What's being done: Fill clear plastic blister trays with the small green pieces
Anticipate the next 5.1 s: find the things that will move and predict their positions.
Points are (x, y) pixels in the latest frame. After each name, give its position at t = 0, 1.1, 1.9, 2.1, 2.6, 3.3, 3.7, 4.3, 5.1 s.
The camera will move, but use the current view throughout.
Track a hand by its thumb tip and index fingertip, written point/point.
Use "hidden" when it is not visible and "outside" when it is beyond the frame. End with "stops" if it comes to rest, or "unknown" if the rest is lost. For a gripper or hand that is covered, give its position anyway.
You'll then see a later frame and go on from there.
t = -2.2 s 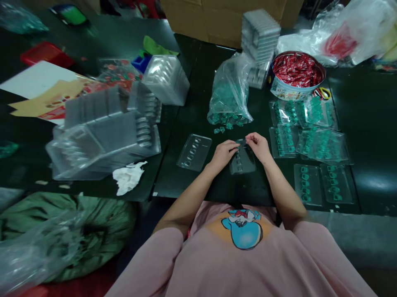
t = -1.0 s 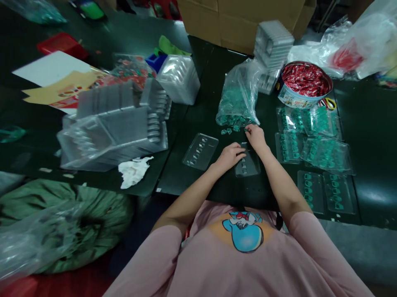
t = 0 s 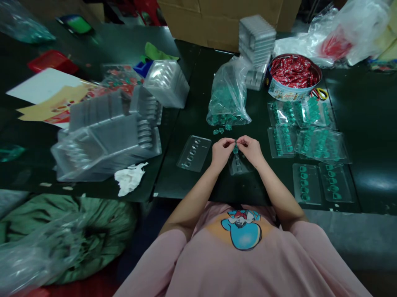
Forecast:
small green plastic piece: (236, 144) (235, 147) (236, 156) (237, 156) (236, 157) (236, 155) (234, 148) (237, 154) (238, 153)
left hand: (234, 144)/(235, 142) (231, 146)/(227, 143) (234, 157)/(234, 154) (238, 161)/(237, 158) (234, 155)/(232, 156) (237, 153)/(233, 154) (233, 145)/(230, 147) (236, 154)/(234, 154) (235, 155)/(240, 154)
right hand: (238, 144)/(237, 144) (240, 146)/(240, 144) (236, 158)/(238, 158) (238, 157)/(242, 159) (238, 157)/(240, 154) (236, 154)/(237, 155) (245, 143)/(245, 143) (240, 154)/(242, 154) (243, 153)/(240, 153)

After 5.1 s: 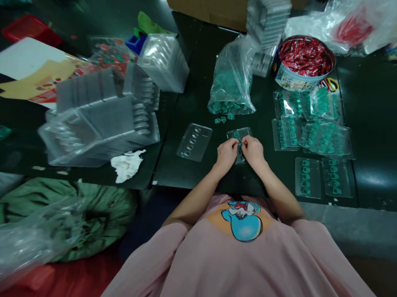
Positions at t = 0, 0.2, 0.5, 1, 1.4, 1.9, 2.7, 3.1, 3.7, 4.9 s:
small green plastic piece: hidden hidden hidden hidden (236, 118) (229, 123) (237, 136) (238, 137) (238, 142) (239, 146)
left hand: (237, 146)/(241, 145) (238, 146)/(242, 145) (237, 148)/(242, 143) (238, 148)/(239, 147) (235, 146)/(237, 141) (227, 129)/(227, 122) (236, 137)/(235, 136) (236, 138)/(237, 137) (237, 141)/(236, 139) (238, 144)/(237, 143)
right hand: (245, 144)/(242, 144) (245, 143)/(241, 144) (245, 146)/(240, 143) (244, 148)/(239, 145) (238, 123)/(234, 119) (233, 126)/(231, 120) (238, 138)/(238, 137) (240, 138)/(241, 138) (239, 142)/(242, 142) (240, 145)/(240, 147)

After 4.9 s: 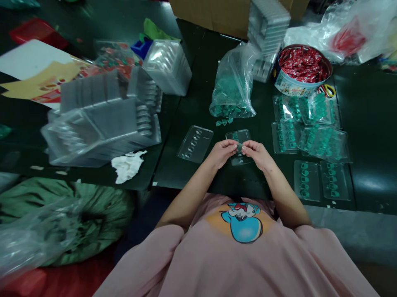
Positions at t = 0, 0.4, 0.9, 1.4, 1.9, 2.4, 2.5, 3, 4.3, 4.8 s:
small green plastic piece: hidden hidden hidden hidden hidden (231, 120) (231, 120) (237, 135) (235, 143) (239, 147)
left hand: (239, 147)/(238, 145) (238, 151)/(239, 150) (238, 152)/(242, 150) (238, 153)/(242, 154) (243, 156)/(246, 156) (239, 152)/(242, 147) (235, 146)/(237, 141) (237, 139)/(236, 132) (231, 146)/(232, 145) (238, 148)/(239, 149)
right hand: (241, 147)/(241, 149) (243, 151)/(242, 153) (247, 150)/(246, 152) (248, 153)/(248, 154) (249, 151)/(245, 151) (233, 121)/(228, 118) (233, 122)/(229, 119) (238, 136)/(238, 134) (242, 142)/(241, 142) (242, 145)/(239, 144)

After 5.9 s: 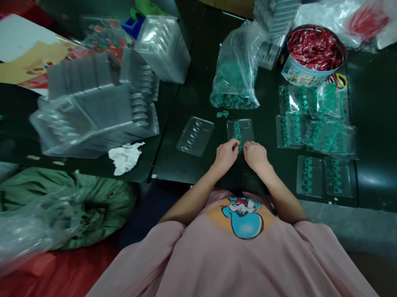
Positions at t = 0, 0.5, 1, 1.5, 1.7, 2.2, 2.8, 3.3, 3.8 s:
clear plastic blister tray: (241, 136) (241, 136) (238, 135) (290, 155) (331, 179) (323, 173) (326, 176) stops
clear plastic blister tray: (195, 136) (195, 136) (195, 136) (195, 136) (195, 136) (195, 136) (226, 144) (232, 142) (232, 142)
small green plastic piece: hidden hidden hidden hidden hidden hidden (223, 114) (221, 116) (231, 120)
left hand: (236, 148)/(240, 146) (238, 150)/(241, 147) (240, 152)/(240, 150) (253, 163)/(257, 162) (250, 161)/(253, 161) (226, 146)/(228, 144) (235, 158)/(235, 149) (216, 122)/(219, 119) (233, 122)/(229, 119)
right hand: (245, 147)/(244, 149) (246, 148)/(244, 149) (253, 139)/(250, 134) (314, 160)/(308, 149) (354, 186)/(349, 176) (345, 183)/(345, 173) (275, 143)/(270, 138) (227, 115)/(224, 112) (234, 124)/(231, 118)

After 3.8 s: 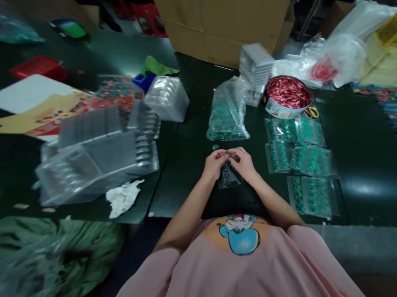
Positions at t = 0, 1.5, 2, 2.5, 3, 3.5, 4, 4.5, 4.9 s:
small green plastic piece: (215, 148) (215, 148) (215, 148) (215, 148) (215, 148) (215, 148) (215, 148) (220, 153) (224, 159)
left hand: (230, 156)/(226, 152) (227, 157)/(223, 152) (222, 156)/(220, 151) (220, 160)/(225, 156) (223, 160)/(227, 157) (217, 158)/(220, 155) (211, 154)/(210, 147) (219, 154)/(217, 153) (224, 163)/(220, 158)
right hand: (230, 158)/(227, 152) (232, 154)/(234, 156) (228, 154)/(230, 153) (230, 156)/(226, 157) (232, 158)/(227, 158) (225, 149)/(221, 147) (218, 151)/(215, 148) (223, 155)/(219, 148) (226, 160)/(225, 159)

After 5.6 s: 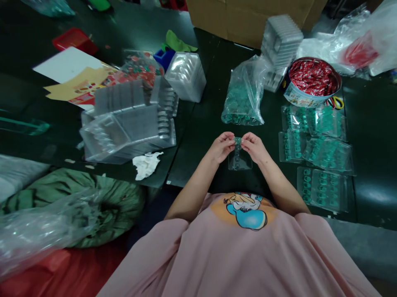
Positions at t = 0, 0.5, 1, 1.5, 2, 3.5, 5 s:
small green plastic piece: hidden hidden hidden (249, 121) (237, 132) (239, 146) hidden
left hand: (235, 142)/(233, 137) (232, 148)/(236, 144) (233, 148)/(237, 148) (239, 147)/(240, 145) (235, 135)/(234, 132) (235, 148)/(237, 143) (241, 152)/(243, 150)
right hand: (240, 140)/(243, 141) (242, 146)/(238, 146) (242, 146)/(237, 146) (250, 124)/(246, 119) (238, 135)/(237, 131) (240, 145)/(243, 147) (253, 127)/(249, 120)

